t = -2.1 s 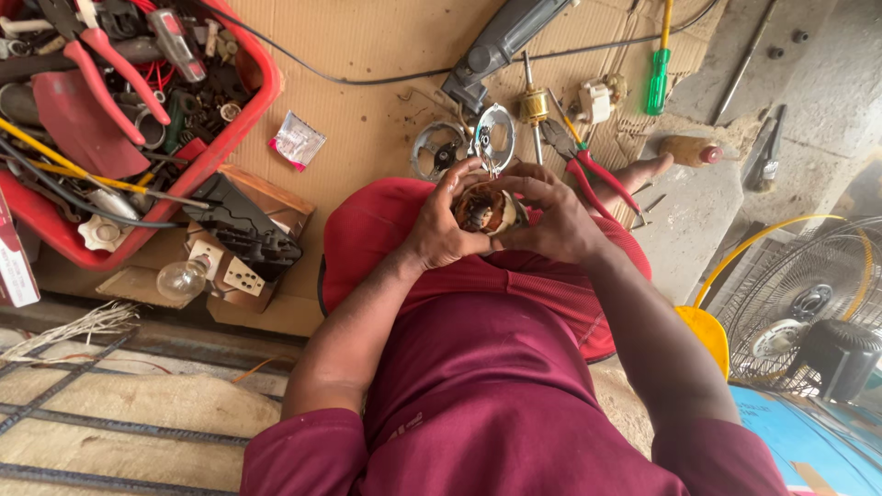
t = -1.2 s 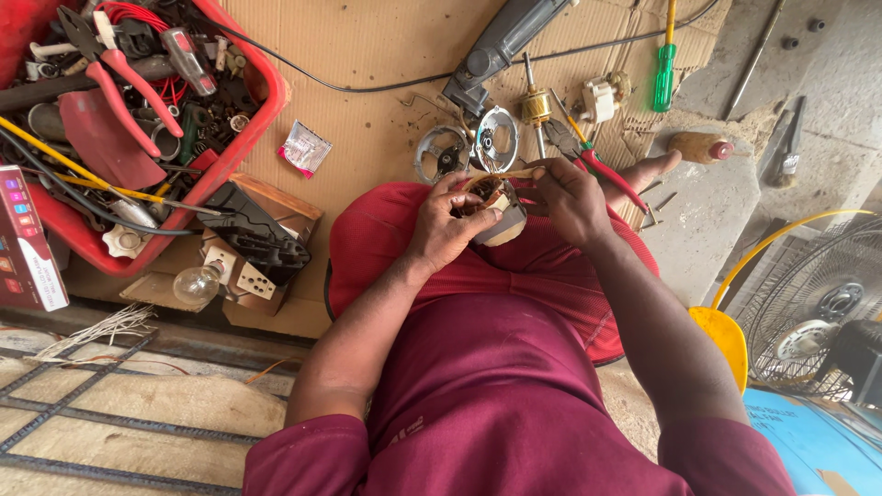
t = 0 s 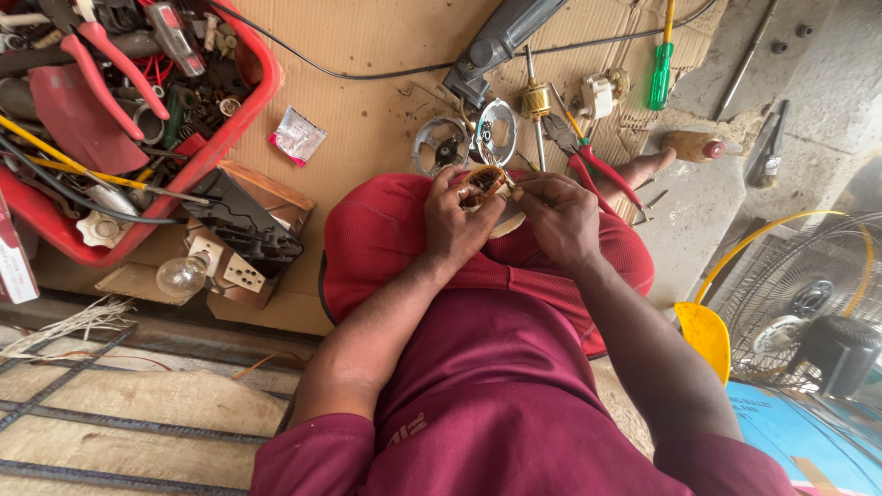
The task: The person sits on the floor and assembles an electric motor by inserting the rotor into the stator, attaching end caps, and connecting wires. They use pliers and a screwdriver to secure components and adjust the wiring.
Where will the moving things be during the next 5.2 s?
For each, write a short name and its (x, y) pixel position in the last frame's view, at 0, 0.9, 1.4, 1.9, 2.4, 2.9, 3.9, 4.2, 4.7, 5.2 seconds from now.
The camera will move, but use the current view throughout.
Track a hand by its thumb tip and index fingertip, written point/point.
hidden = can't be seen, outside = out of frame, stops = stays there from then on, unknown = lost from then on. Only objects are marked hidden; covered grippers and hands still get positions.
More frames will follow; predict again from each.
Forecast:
copper-wound motor stator: (492, 200) (492, 200) (490, 192) (472, 207) (452, 194) (557, 108) (759, 25) outside outside (711, 138)
round metal end cap: (441, 145) (441, 145) (441, 145) (443, 137) (444, 131) (445, 126) (483, 38) (599, 12) (476, 214) (572, 65)
shiny metal end cap with bracket: (495, 134) (495, 134) (495, 134) (495, 134) (495, 134) (495, 134) (561, 41) (669, 84) (555, 253) (582, 221)
dark grey fan stand with buttons and cord: (503, 33) (503, 33) (503, 33) (503, 33) (503, 33) (503, 33) outside (585, 13) (514, 245) (507, 201)
left hand: (495, 200)/(483, 195) (501, 196)/(495, 189) (491, 185)/(488, 180) (455, 193)/(474, 170) (439, 169)/(447, 164) (416, 117)/(390, 114) (449, 26)/(453, 27) outside (545, 125)/(543, 58) outside
right hand: (519, 195)/(519, 187) (511, 207)/(507, 196) (509, 217)/(500, 181) (446, 229)/(478, 170) (435, 235)/(455, 163) (573, 104)/(570, 77) (817, 57)/outside outside (841, 325)/outside (606, 204)/(796, 74)

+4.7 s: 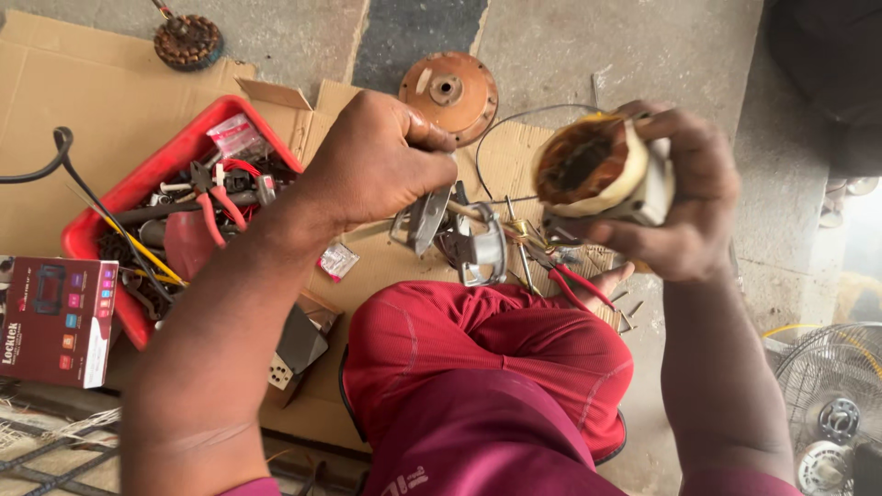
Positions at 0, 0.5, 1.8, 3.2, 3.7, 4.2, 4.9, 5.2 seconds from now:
copper-wound motor stator: (606, 172) (519, 161) (501, 144) (502, 151) (490, 129) (452, 126) (437, 134) (435, 122)
round metal end cap: (427, 214) (465, 147) hidden hidden (453, 112) (415, 99) (396, 103) (392, 94)
shiny metal end cap with bracket: (480, 245) (494, 231) (490, 232) (490, 239) (484, 225) (481, 195) (464, 219) (455, 239)
dark grey fan stand with buttons and cord: (455, 241) (457, 226) (444, 232) (442, 241) (443, 228) (443, 210) (459, 182) (467, 169)
left hand: (449, 163)/(451, 145) (478, 90)/(492, 106) (473, 71)/(498, 99) (471, 74)/(495, 100) (519, 128)/(480, 82) (471, 109)/(446, 87) (446, 113)/(438, 85) (439, 95)/(428, 78)
right hand: (604, 232)/(648, 127) (496, 209)/(526, 127) (466, 209)/(519, 78) (471, 217)/(504, 100) (475, 194)/(519, 74) (523, 249)/(538, 194) (463, 265)/(465, 173) (476, 257)/(449, 205)

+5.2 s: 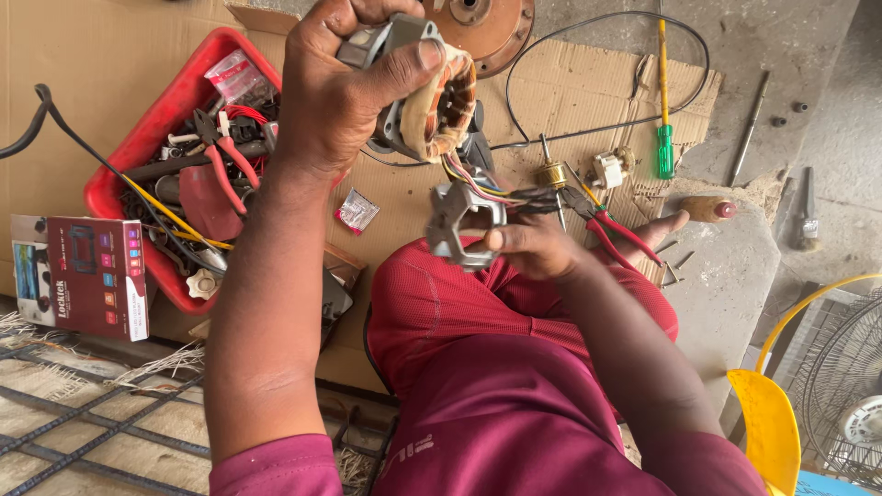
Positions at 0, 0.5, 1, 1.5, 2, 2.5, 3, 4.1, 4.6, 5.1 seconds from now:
copper-wound motor stator: (427, 94) (430, 95) (421, 113) (395, 159) (329, 123) (342, 122) (352, 128) (401, 135) (408, 121) (418, 131)
round metal end cap: (369, 58) (369, 59) (362, 78) (336, 127) (266, 83) (291, 85) (299, 92) (350, 89) (357, 78) (372, 78)
shiny metal end cap with bracket: (464, 225) (488, 188) (475, 185) (458, 176) (415, 163) (406, 182) hidden (408, 224) (411, 219) (419, 216)
brass-coloured rotor with shaft: (551, 175) (551, 175) (551, 175) (555, 177) (653, 122) (452, 105) (421, 143) (386, 258) (398, 224) (373, 245)
dark grey fan stand with buttons and cord: (474, 145) (475, 143) (476, 141) (456, 138) (433, 134) (413, 111) (414, 115) (414, 244) (412, 235) (419, 242)
left hand: (429, 58)/(415, 31) (435, 58)/(416, 29) (422, 77)/(406, 45) (382, 144)/(363, 92) (289, 90)/(279, 67) (315, 93)/(312, 74) (332, 100)/(324, 67) (412, 101)/(401, 52) (422, 92)/(413, 43) (430, 90)/(417, 41)
right hand: (489, 247)/(459, 176) (488, 235)/(526, 167) (579, 194)/(576, 185) (539, 172)/(564, 172) (641, 155)/(662, 106) (444, 213)/(486, 125) (422, 221)/(456, 146) (465, 217)/(488, 169) (474, 172)/(488, 141) (443, 209)/(477, 134)

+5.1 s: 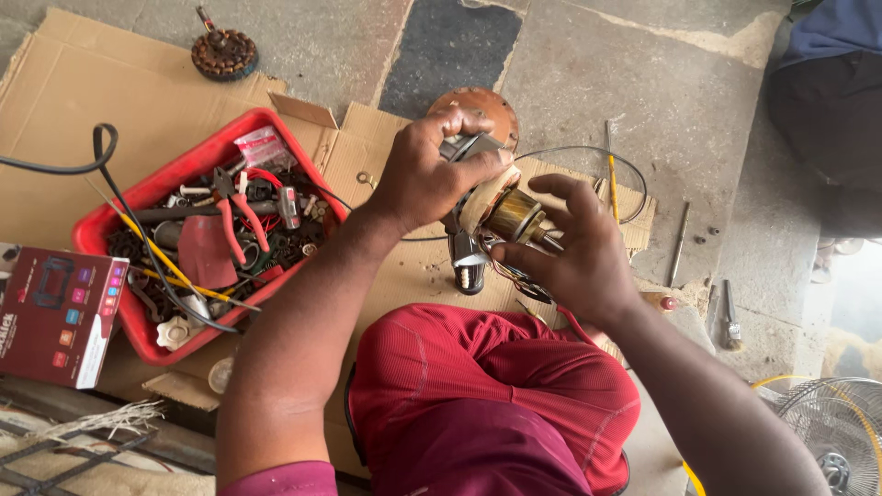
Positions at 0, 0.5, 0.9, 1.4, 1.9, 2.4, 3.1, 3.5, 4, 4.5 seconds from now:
copper-wound motor stator: (481, 186) (478, 166) (479, 166) (482, 163) (484, 159) (487, 154) (499, 163) (496, 163) (493, 164) (504, 155)
round metal end cap: (455, 146) (457, 137) (458, 137) (460, 133) (464, 132) (468, 132) (482, 141) hidden hidden hidden
shiny metal end cap with bracket: (471, 249) (463, 246) (461, 244) (463, 245) (465, 249) (469, 248) (482, 250) (492, 240) (506, 227) (495, 244)
brass-coloured rotor with shaft: (513, 216) (499, 208) (500, 209) (501, 203) (507, 201) (506, 197) (511, 199) (512, 182) (510, 192) (518, 180)
left hand: (499, 157)/(488, 129) (503, 139)/(477, 126) (501, 136)/(476, 124) (502, 137)/(476, 121) (504, 138)/(478, 124) (507, 137)/(483, 119) (523, 139)/(498, 120) unknown
right hand: (502, 237)/(527, 190) (492, 227)/(512, 192) (490, 223)/(512, 191) (487, 216)/(505, 186) (488, 216)/(508, 190) (487, 211)/(511, 185) (506, 202)/(534, 178) (519, 191)/(544, 171) (539, 189)/(556, 120) (551, 188)/(554, 120)

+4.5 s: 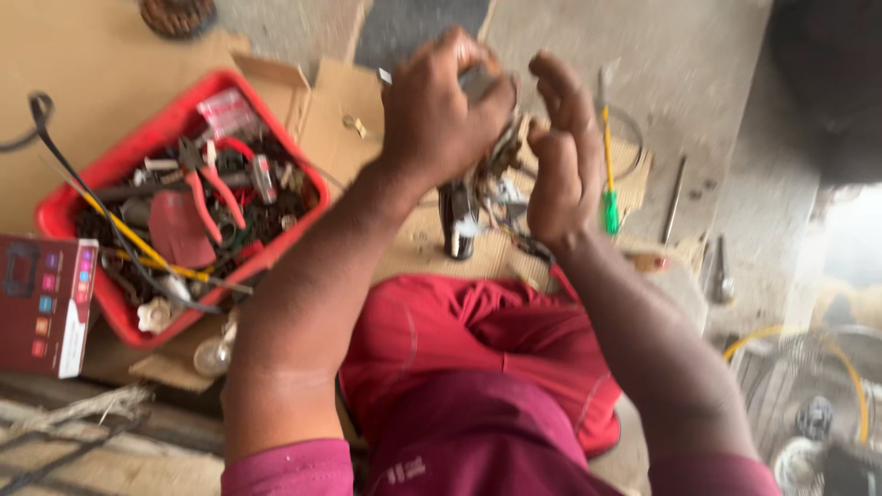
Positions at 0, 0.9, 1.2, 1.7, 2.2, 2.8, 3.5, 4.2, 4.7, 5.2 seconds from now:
copper-wound motor stator: (492, 113) (467, 140) (464, 132) (515, 151) (504, 142) (502, 131) (501, 123) (501, 130) (506, 130) (526, 119)
round metal end cap: hidden hidden hidden hidden (509, 90) (506, 77) (485, 71) (487, 76) (488, 86) (508, 73)
shiny metal end cap with bracket: (485, 209) (492, 202) (501, 199) (535, 222) (483, 216) (478, 213) (503, 197) (497, 208) (495, 209) (496, 215)
brass-coloured rotor with shaft: (507, 141) (480, 161) (473, 160) (516, 180) (506, 176) (508, 162) (511, 148) (514, 149) (516, 156) (531, 153)
red-handled pliers: hidden (576, 283) (594, 271) (637, 242) (550, 272) (543, 275) (551, 283) stops
dark grey fan stand with buttons and cord: (456, 220) hidden hidden hidden hidden hidden (469, 224) (463, 230) (463, 238) (459, 220)
left hand: (507, 82)/(485, 67) (486, 86)/(460, 100) (476, 102)/(464, 86) (535, 123)/(544, 95) (548, 126)/(537, 97) (546, 103)/(530, 75) (534, 81)/(509, 57) (529, 87)/(504, 65) (528, 72)/(505, 52) (552, 85)/(528, 62)
right hand: (542, 148)/(544, 72) (592, 227)/(591, 223) (565, 282)/(571, 281) (616, 265)/(640, 245) (568, 272)/(543, 248) (567, 282)/(547, 252) (598, 170)/(598, 129) (594, 105)/(575, 76) (613, 96)/(576, 57) (604, 105)/(567, 62)

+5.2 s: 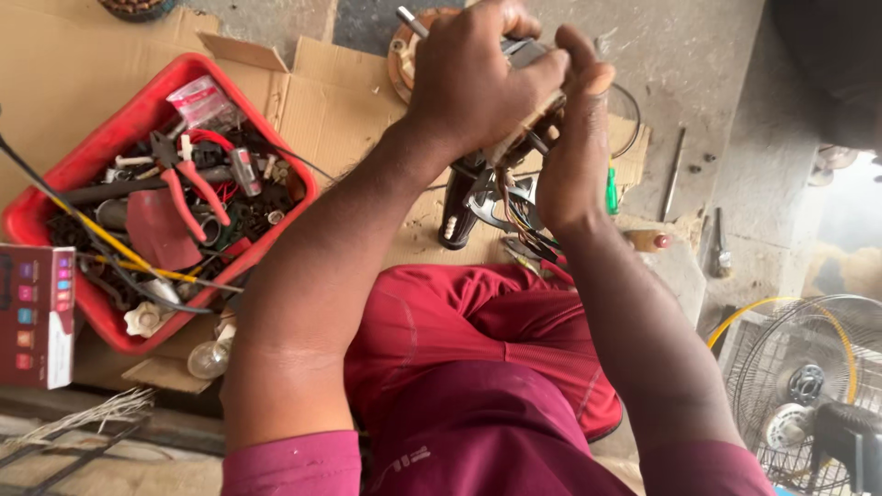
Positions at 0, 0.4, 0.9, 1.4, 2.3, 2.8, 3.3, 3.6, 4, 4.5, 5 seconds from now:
copper-wound motor stator: (529, 99) (527, 103) (521, 105) (516, 105) (518, 110) (461, 120) (391, 132) (377, 130) (403, 151) (456, 131) (466, 129)
round metal end cap: (510, 50) (503, 48) (498, 56) (491, 57) (491, 65) (430, 77) (355, 92) (338, 82) (392, 88) (455, 72) (466, 75)
shiny metal end cap with bracket: (499, 201) (502, 196) (503, 198) (505, 196) (509, 198) (483, 182) (450, 163) (439, 168) (472, 210) (465, 209) (460, 211)
brass-coloured rotor with shaft: (535, 135) (533, 134) (529, 134) (528, 135) (530, 137) (471, 145) (399, 155) (384, 153) (407, 166) (460, 158) (467, 155)
long screwdriver with green handle and yellow shaft: (611, 176) (611, 176) (611, 176) (611, 176) (611, 176) (611, 176) (611, 176) (638, 14) outside (599, 175) (523, 202)
dark grey fan stand with buttons and cord: (460, 207) (465, 217) (462, 220) (465, 218) (468, 222) (462, 178) (454, 122) (448, 124) (500, 185) (445, 216) hidden
left hand: (556, 62)/(531, 37) (551, 57)/(516, 36) (545, 60)/(510, 37) (539, 63)/(504, 39) (543, 67)/(506, 44) unknown
right hand: (614, 82)/(571, 37) (606, 137)/(563, 175) (556, 146)/(550, 174) (556, 149)/(556, 152) (549, 157)/(547, 164) (634, 182)/(632, 184) (609, 222)/(623, 212) (623, 211)/(639, 208) outside (656, 211)/(647, 204) (558, 220)/(550, 200)

